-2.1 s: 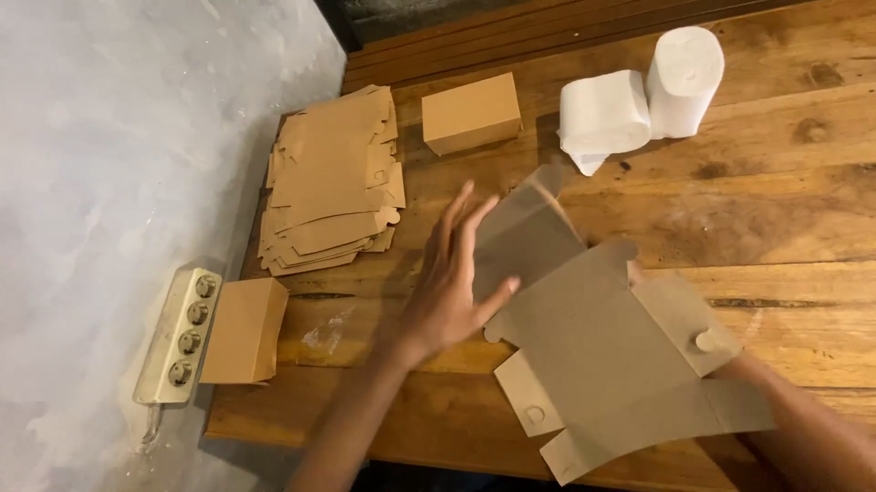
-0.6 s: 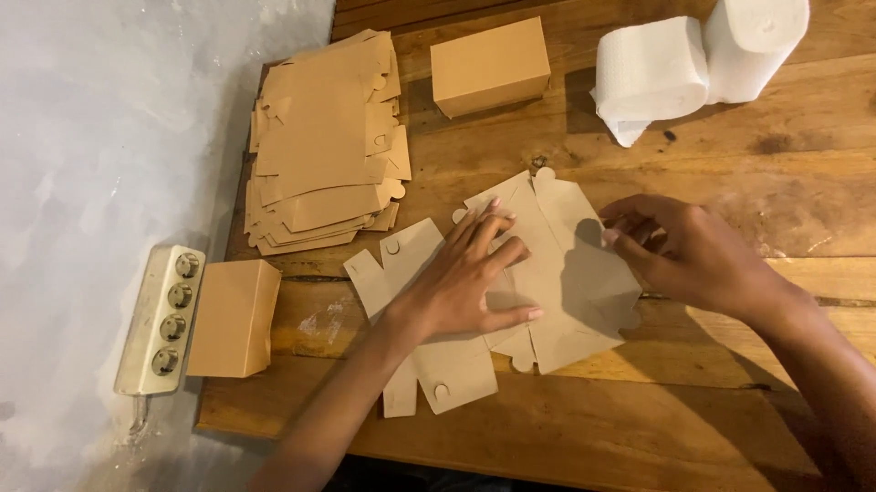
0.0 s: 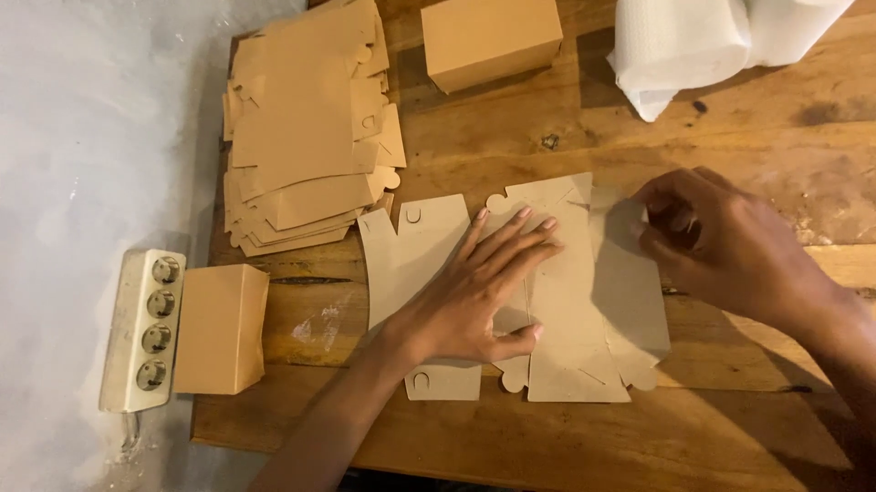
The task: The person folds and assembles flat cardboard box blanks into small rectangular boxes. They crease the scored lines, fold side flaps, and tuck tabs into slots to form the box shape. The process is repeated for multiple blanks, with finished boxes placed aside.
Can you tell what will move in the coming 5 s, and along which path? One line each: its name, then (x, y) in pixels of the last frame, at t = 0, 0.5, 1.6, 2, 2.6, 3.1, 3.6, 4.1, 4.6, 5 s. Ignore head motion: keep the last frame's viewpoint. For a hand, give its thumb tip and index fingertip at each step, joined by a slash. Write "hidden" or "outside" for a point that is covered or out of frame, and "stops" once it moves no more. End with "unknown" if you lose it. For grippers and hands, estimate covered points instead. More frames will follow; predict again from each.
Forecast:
left hand: (538, 331)/(563, 250) (548, 321)/(559, 222) (571, 348)/(566, 226) (571, 366)/(567, 226) (572, 357)/(556, 286) (565, 325)/(556, 284) stops
right hand: (647, 240)/(641, 209) (611, 254)/(596, 204) (587, 244)/(578, 166) (587, 292)/(580, 155) (585, 347)/(588, 155) (585, 286)/(588, 151) (587, 235)/(601, 148) (586, 289)/(589, 153) (586, 335)/(591, 155) (584, 330)/(591, 153)

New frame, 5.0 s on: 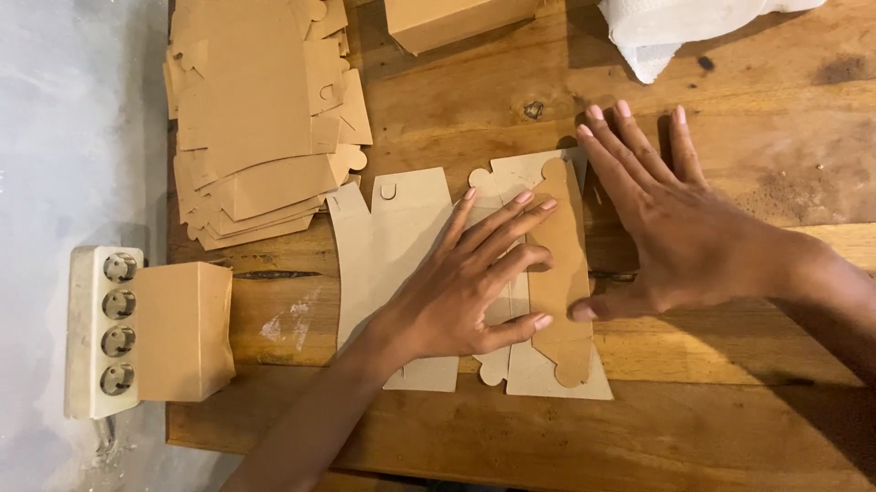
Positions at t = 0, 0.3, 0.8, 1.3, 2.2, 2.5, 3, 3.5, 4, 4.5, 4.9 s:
right hand: (570, 322)/(578, 122) (566, 284)/(581, 118) (572, 235)/(579, 120) (572, 256)/(583, 116) (571, 341)/(564, 133) (568, 308)/(566, 126) (568, 264)/(566, 154) (571, 210)/(591, 134) (577, 272)/(576, 141) (575, 324)/(575, 130) (568, 316)/(574, 124)

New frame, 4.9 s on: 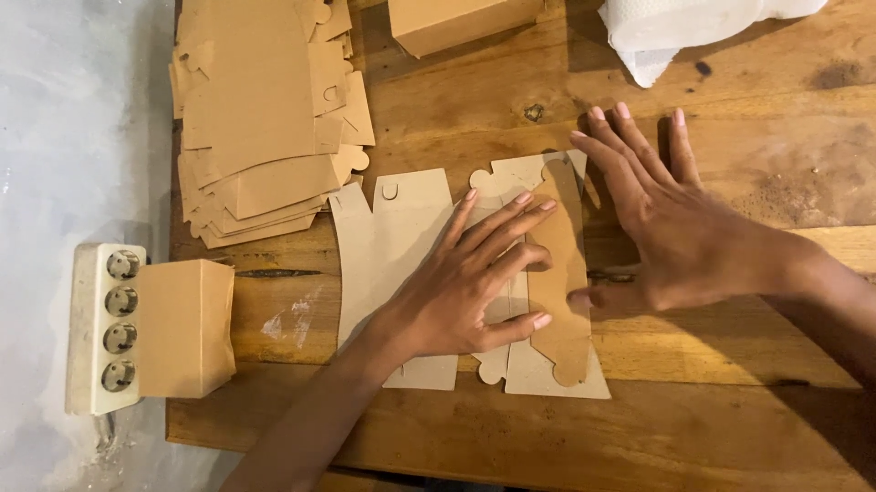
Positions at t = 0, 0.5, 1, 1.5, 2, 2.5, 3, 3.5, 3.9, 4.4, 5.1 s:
flat cardboard box blank: (479, 277) (479, 278) (479, 281) (478, 296) (473, 297) (485, 219) (501, 269) (493, 275) (491, 271) stops
left hand: (548, 319)/(539, 275) (548, 318)/(539, 274) (549, 321)/(540, 277) (527, 334)/(509, 202) (392, 237)/(427, 177) (218, 164)/(306, 129) (434, 235)/(421, 160) (555, 356)/(562, 253) (561, 398)/(582, 271) (565, 394)/(577, 270) (563, 402)/(575, 268)
right hand: (566, 316)/(572, 127) (567, 252)/(568, 137) (568, 218)/(580, 136) (588, 314)/(532, 216) (637, 285)/(623, 272) (663, 223)/(646, 193) (633, 251)/(616, 243) (638, 253)/(611, 246) (587, 315)/(563, 231) (596, 319)/(586, 173) (582, 203)/(590, 121)

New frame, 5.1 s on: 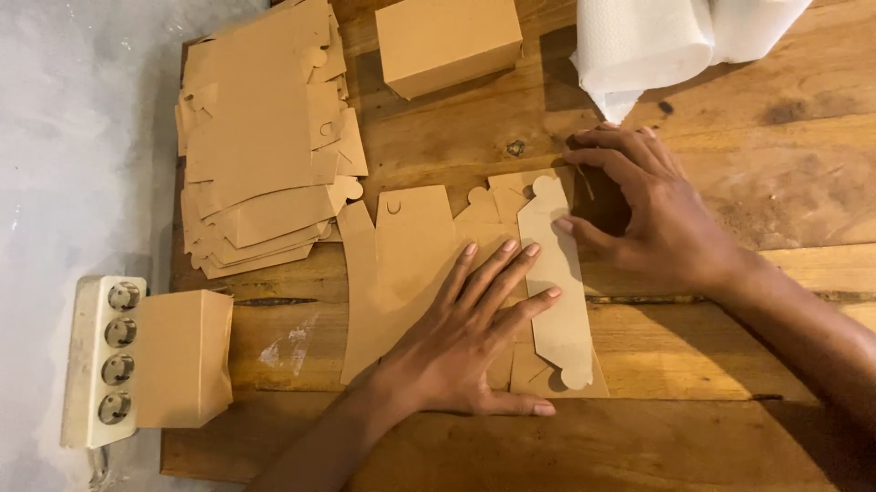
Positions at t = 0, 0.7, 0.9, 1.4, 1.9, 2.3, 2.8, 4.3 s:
right hand: (562, 228)/(566, 154) (574, 311)/(556, 158) (571, 343)/(555, 163) (571, 291)/(563, 161) (563, 231)/(576, 148) (566, 268)/(571, 149) (569, 337)/(570, 151) (569, 290)/(574, 148)

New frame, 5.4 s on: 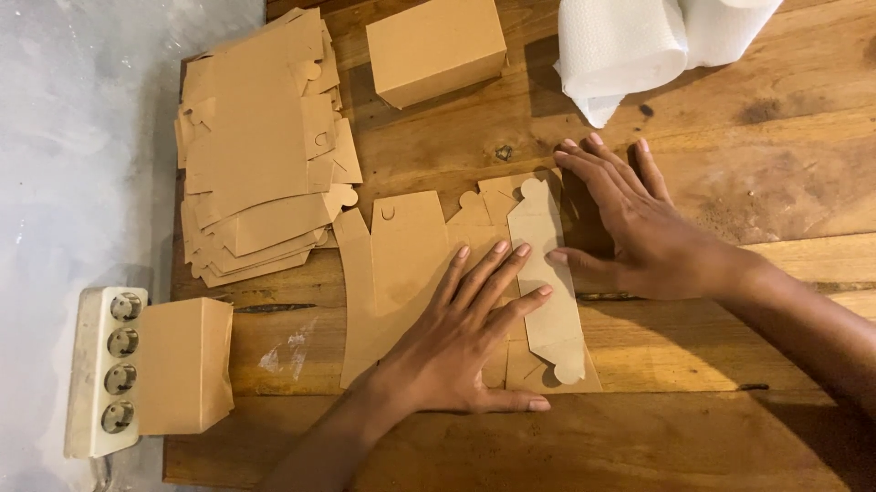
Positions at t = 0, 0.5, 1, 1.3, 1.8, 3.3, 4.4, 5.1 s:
flat cardboard box blank: (471, 290) (472, 291) (473, 290) (471, 291) (473, 295) (487, 309) (475, 255) (483, 249)
left hand: (546, 413)/(550, 290) (547, 411)/(551, 289) (546, 413)/(552, 289) (545, 412)/(549, 289) (542, 412)/(539, 282) (353, 258)/(370, 208) (528, 381)/(513, 262) (544, 363)/(498, 236)
right hand: (554, 261)/(554, 157) (551, 226)/(558, 151) (558, 289)/(550, 152) (565, 325)/(544, 158) (555, 274)/(546, 168) (610, 388)/(601, 383) (574, 382)/(536, 376) (556, 396)/(531, 220)

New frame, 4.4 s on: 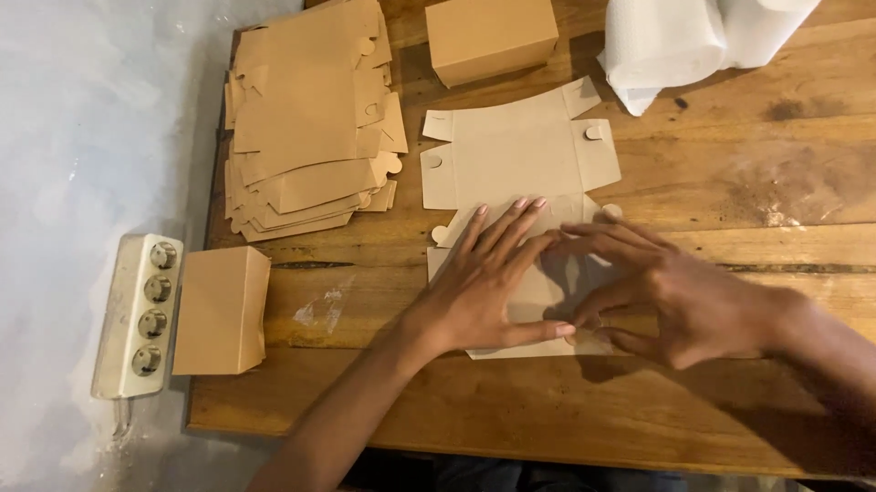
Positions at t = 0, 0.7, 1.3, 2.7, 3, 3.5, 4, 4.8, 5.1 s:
left hand: (569, 334)/(558, 228) (582, 322)/(544, 204) (584, 324)/(545, 204) (585, 323)/(547, 205) (584, 325)/(547, 205) (582, 326)/(546, 206) (450, 292)/(497, 246) (474, 329)/(482, 227) (481, 322)/(482, 211)
right hand: (609, 342)/(574, 333) (593, 353)/(579, 188) (593, 311)/(581, 189) (590, 306)/(577, 191) (591, 308)/(580, 192) (600, 351)/(577, 197) (594, 318)/(574, 197) (598, 336)/(534, 242) (562, 341)/(492, 323)

